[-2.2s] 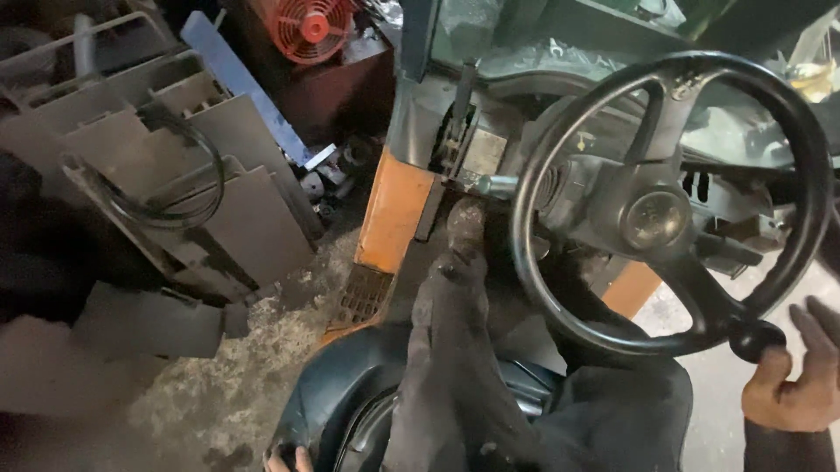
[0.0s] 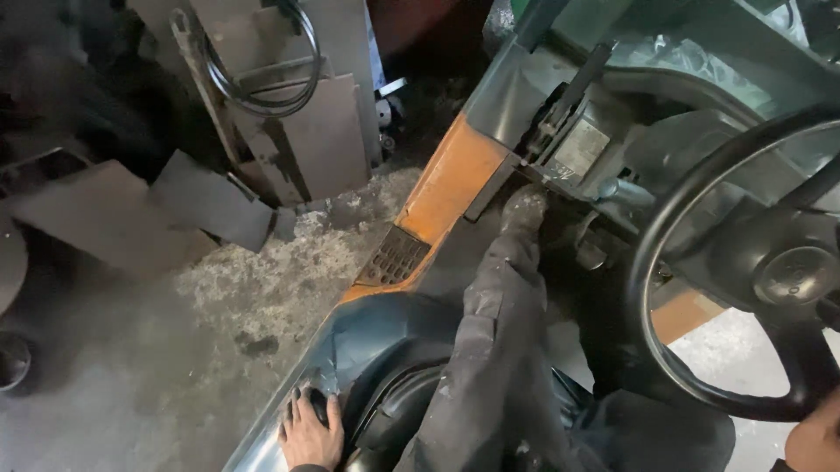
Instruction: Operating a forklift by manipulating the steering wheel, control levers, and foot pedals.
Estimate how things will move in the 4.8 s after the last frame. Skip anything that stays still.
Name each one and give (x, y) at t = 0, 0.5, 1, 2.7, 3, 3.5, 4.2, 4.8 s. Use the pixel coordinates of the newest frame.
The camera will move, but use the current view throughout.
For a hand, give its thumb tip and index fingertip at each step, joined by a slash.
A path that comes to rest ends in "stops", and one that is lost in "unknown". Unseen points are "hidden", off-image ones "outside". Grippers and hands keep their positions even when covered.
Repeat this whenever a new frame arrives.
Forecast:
black steering wheel with knob: hidden hidden hidden (740, 209) (761, 223) (730, 206) stops

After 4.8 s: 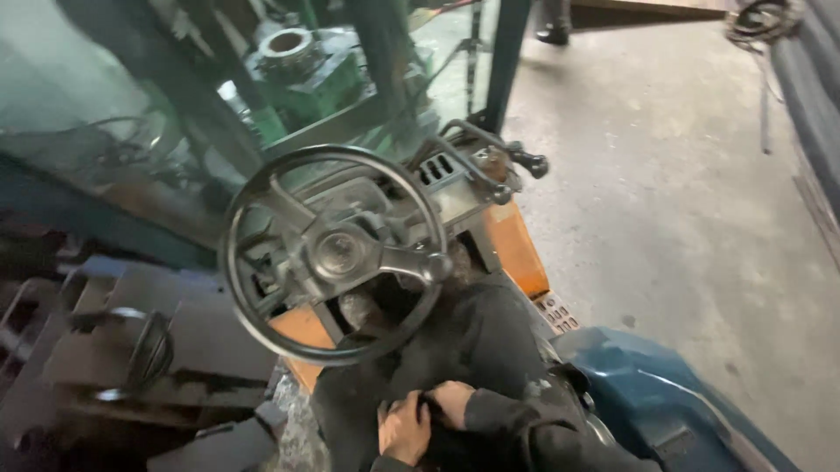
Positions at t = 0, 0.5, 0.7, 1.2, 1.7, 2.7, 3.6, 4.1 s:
right hand: (440, 421)/(425, 405) (437, 416)/(428, 404) (439, 413)/(430, 401) (441, 415)/(431, 402) (437, 415)/(428, 404) (439, 408)/(428, 395) (436, 412)/(426, 399) (443, 378)/(433, 363)

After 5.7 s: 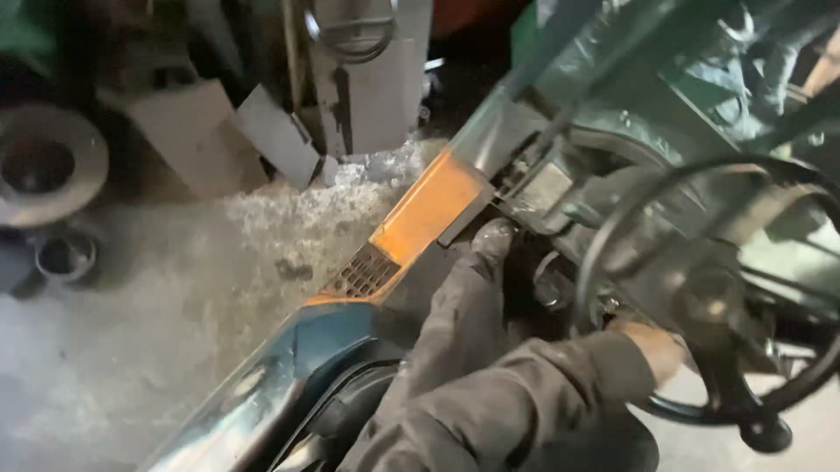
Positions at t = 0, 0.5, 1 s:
left hand: (671, 368)/(678, 368) (703, 426)/(701, 427) (665, 369)/(661, 363)

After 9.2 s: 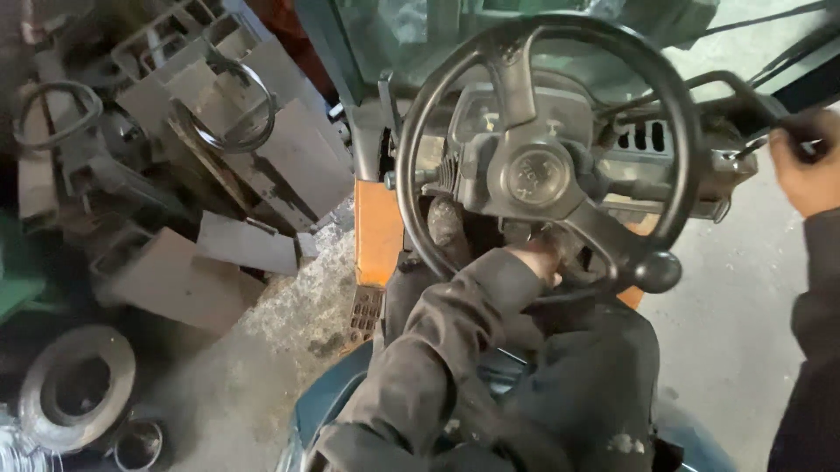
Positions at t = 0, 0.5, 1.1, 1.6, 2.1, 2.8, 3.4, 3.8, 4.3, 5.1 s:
bent control lever with black knob: (774, 121) (766, 131) (767, 124) (767, 119) (779, 126) (789, 124) (793, 120) (791, 125) (792, 121) (787, 102)
right hand: (781, 142)/(785, 141) (765, 149)/(770, 150) (775, 151)/(777, 147) (773, 146)/(778, 144) (772, 142)/(782, 142) (787, 141)/(795, 140) (799, 131)/(805, 131) (789, 133)/(805, 127) (791, 133)/(806, 128) (809, 124)/(808, 119)

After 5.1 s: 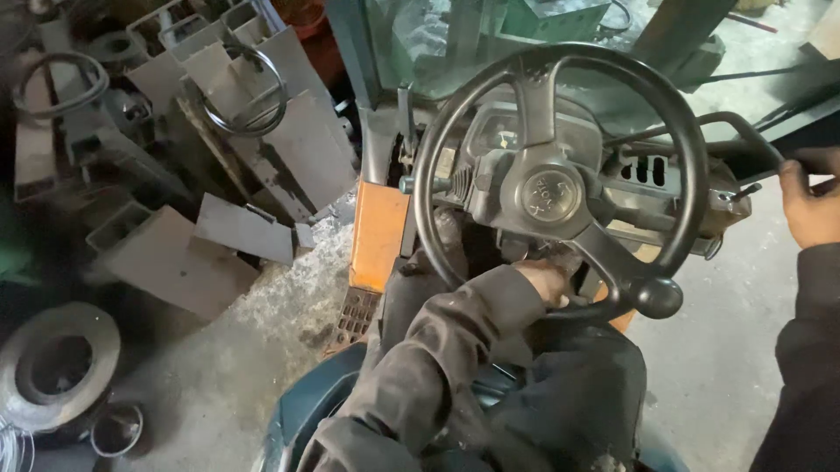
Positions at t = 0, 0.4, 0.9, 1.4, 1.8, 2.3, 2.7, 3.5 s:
bent control lever with black knob: (774, 155) (780, 152) (771, 179) (778, 167) (782, 158) (772, 155) (765, 148) (774, 152)
right hand: (792, 176)/(792, 171) (801, 175)/(794, 169) (778, 198)/(785, 195) unknown

